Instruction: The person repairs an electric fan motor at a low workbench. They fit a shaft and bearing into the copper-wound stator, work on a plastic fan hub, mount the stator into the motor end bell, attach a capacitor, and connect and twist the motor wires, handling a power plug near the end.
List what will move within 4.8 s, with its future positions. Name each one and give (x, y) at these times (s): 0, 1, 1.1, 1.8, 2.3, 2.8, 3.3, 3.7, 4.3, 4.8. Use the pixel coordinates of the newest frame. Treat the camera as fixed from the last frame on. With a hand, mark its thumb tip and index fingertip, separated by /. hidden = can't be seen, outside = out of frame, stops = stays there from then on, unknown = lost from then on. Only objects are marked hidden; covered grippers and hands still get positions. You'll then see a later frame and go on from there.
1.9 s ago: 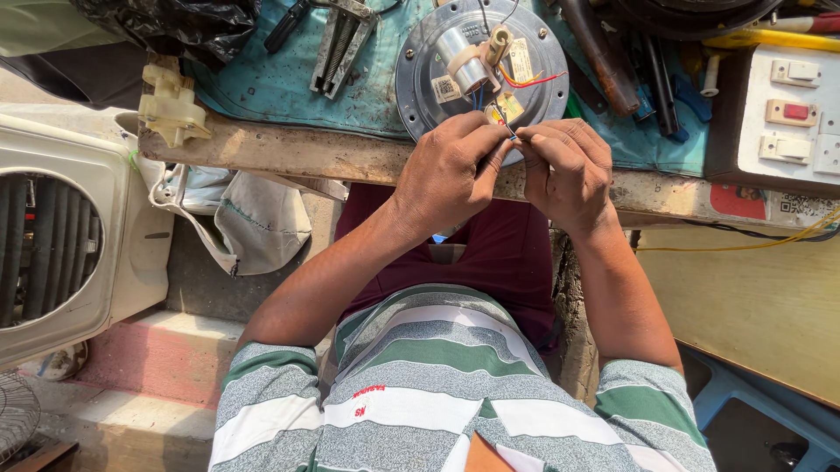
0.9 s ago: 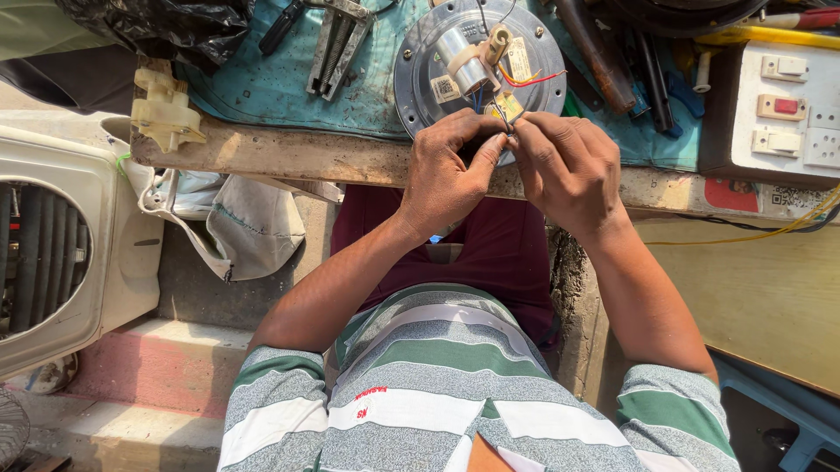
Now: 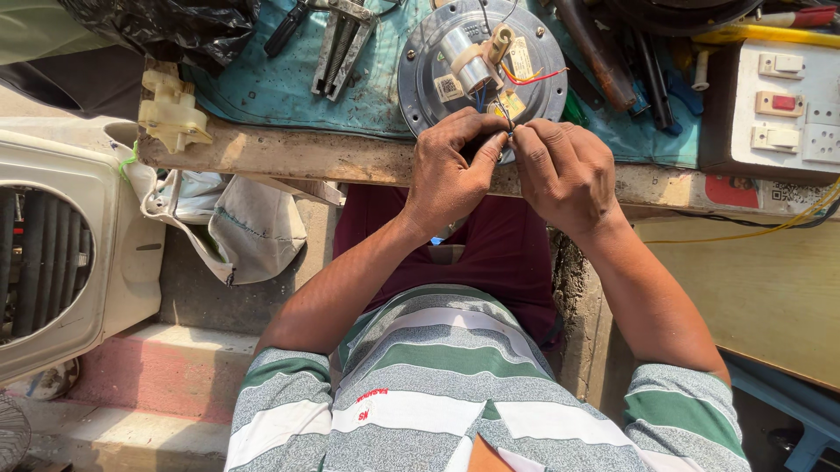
red and blue fan motor wires: (503, 110) (498, 111) (500, 107) (498, 107) (497, 107) (497, 105) (498, 110) (502, 96) (511, 89) (522, 83)
left hand: (500, 136)/(505, 126) (495, 138)/(502, 126) (495, 136)/(502, 125) (495, 135)/(502, 126) (496, 137)/(500, 127) (495, 134)/(502, 124) (501, 139)/(498, 117) (499, 130)/(501, 96) (517, 138)/(517, 112) (516, 119)/(516, 99)
right hand: (517, 140)/(522, 128) (507, 147)/(513, 133) (510, 149)/(524, 129) (508, 148)/(516, 132) (508, 141)/(512, 132) (509, 138)/(519, 130) (489, 178)/(496, 154) (522, 133)/(525, 121) (573, 94)/(568, 88) (559, 78)/(561, 68)

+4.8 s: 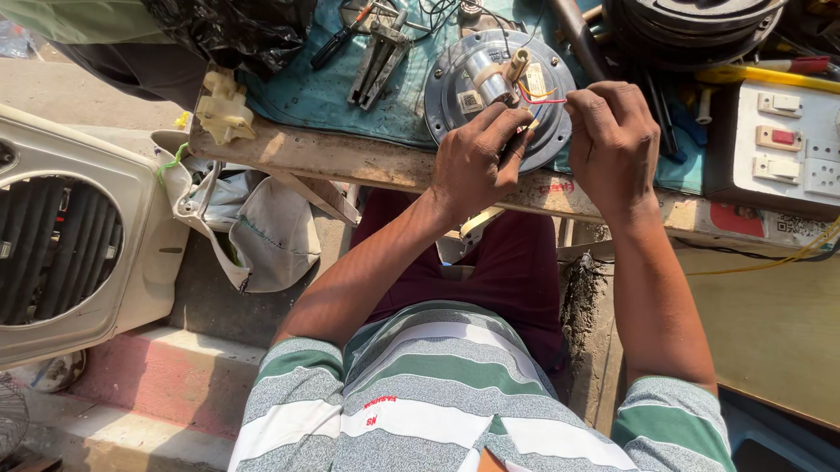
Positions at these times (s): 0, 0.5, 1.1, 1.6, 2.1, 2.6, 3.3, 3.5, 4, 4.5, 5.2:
left hand: (528, 136)/(529, 118) (531, 137)/(529, 119) (532, 148)/(537, 131) (535, 147)/(538, 137) (537, 143)/(539, 135) (529, 137)/(533, 121) (523, 137)/(529, 121) stops
right hand: (570, 102)/(571, 93) (561, 111)/(568, 103) (556, 142)/(562, 154) (560, 140)/(568, 156) (553, 149)/(560, 151) (553, 133)/(568, 122) (540, 135)/(543, 137) (544, 141)/(537, 141) (534, 137)/(543, 125) (532, 145)/(544, 129) (534, 143)/(538, 132)

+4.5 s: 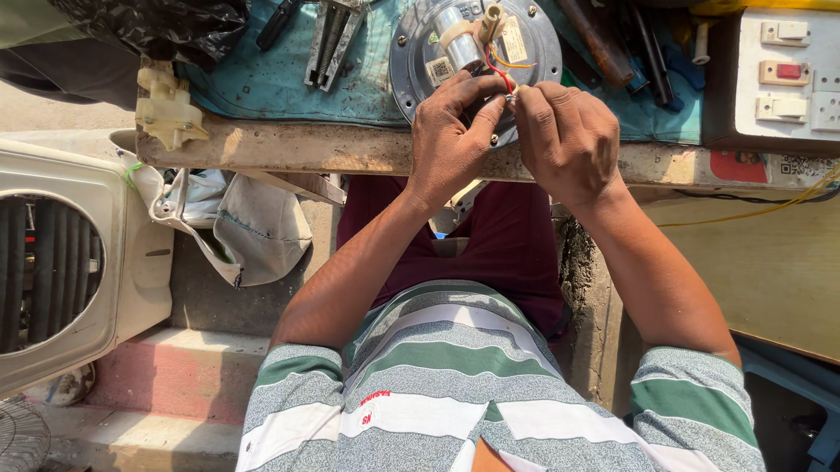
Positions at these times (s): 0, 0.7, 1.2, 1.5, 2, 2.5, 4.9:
left hand: (499, 100)/(505, 84) (499, 100)/(504, 85) (499, 102)/(504, 88) (496, 102)/(501, 88) (473, 156)/(459, 123) outside/(474, 432) (511, 208)/(497, 190)
right hand: (515, 108)/(527, 89) (518, 106)/(520, 93) (516, 107)/(533, 86) (513, 94)/(520, 97) (567, 190)/(573, 204) (550, 235)/(558, 242) (556, 79)/(594, 63)

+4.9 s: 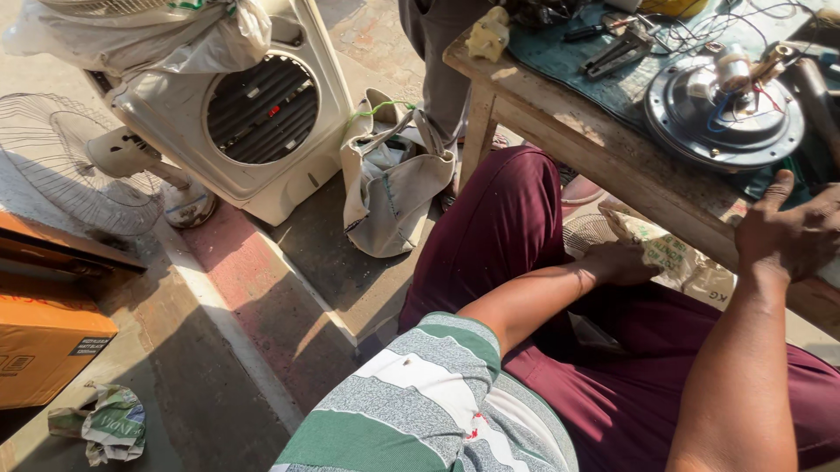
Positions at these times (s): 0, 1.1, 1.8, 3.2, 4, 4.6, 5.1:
left hand: (660, 278)/(648, 265) (631, 298)/(615, 296) (655, 287)/(635, 287) (629, 287)/(606, 288) (626, 309)/(617, 302) (657, 271)/(673, 253) (637, 242)/(651, 222)
right hand: (783, 175)/(829, 183) (790, 211)/(819, 231) (781, 212)/(806, 231) (763, 229)/(785, 249) (811, 247)/outside (799, 245)/(832, 254) (775, 239)/(803, 243)

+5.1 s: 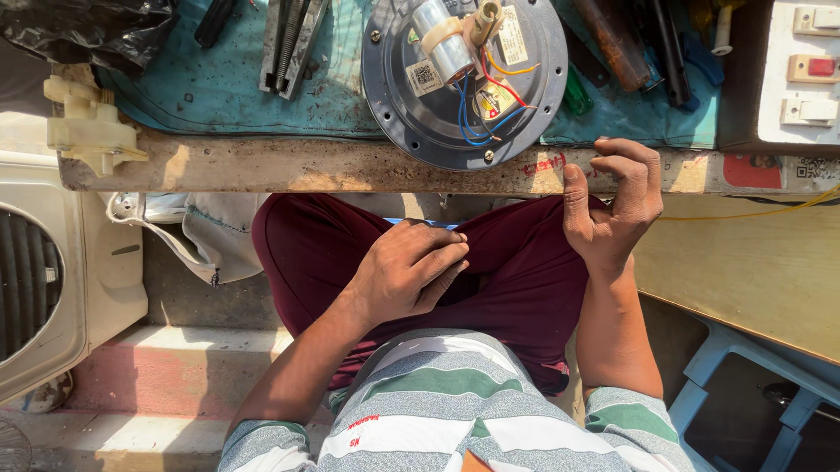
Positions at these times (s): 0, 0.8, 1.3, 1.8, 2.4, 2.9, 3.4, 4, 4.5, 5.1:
yellow test cord with white plug and blue leads: (781, 211) (733, 211) (835, 274) outside (539, 378) (414, 317) (459, 434) outside (581, 289) (539, 279)
left hand: (464, 266)/(465, 249) (438, 275)/(439, 262) (484, 283)/(493, 271) (712, 382)/(778, 323) (311, 369)/(298, 356) (227, 428)/(224, 426) outside (722, 300)/(782, 299) (616, 414)/(695, 309) (576, 313)/(559, 224)
right hand: (573, 164)/(596, 163) (718, 188)/(707, 188) outside outside outside outside outside unknown

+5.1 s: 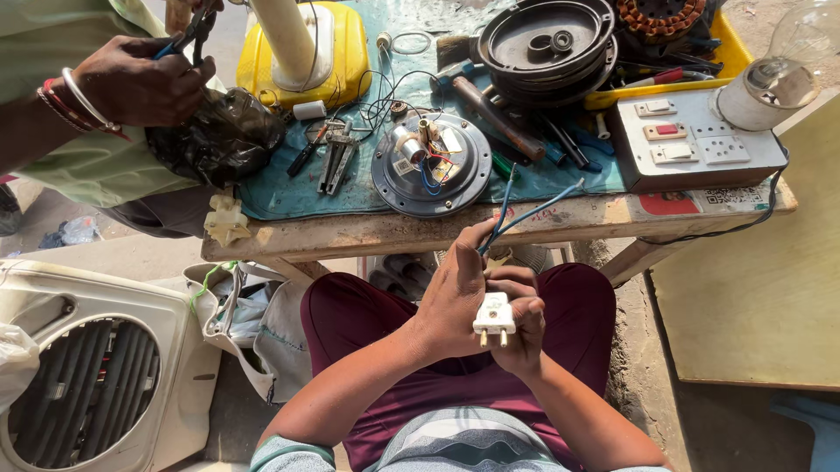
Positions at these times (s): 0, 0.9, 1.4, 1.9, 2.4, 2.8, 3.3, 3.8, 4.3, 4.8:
yellow test cord with white plug and blue leads: (496, 282) (438, 306) (478, 286) (471, 271) (463, 279) (476, 277) (466, 282) (466, 284) (456, 279) (441, 289)
left hand: (532, 307)/(479, 219) (394, 271)/(409, 265) (415, 275)/(433, 270) (443, 267)/(458, 265) (451, 272)/(463, 268) (399, 261)/(410, 249) (414, 255)/(408, 241) (417, 255)/(410, 240) (384, 262)/(380, 249) (377, 241)/(366, 226)
right hand: (490, 311)/(493, 284) (809, 148)/(820, 169) unknown

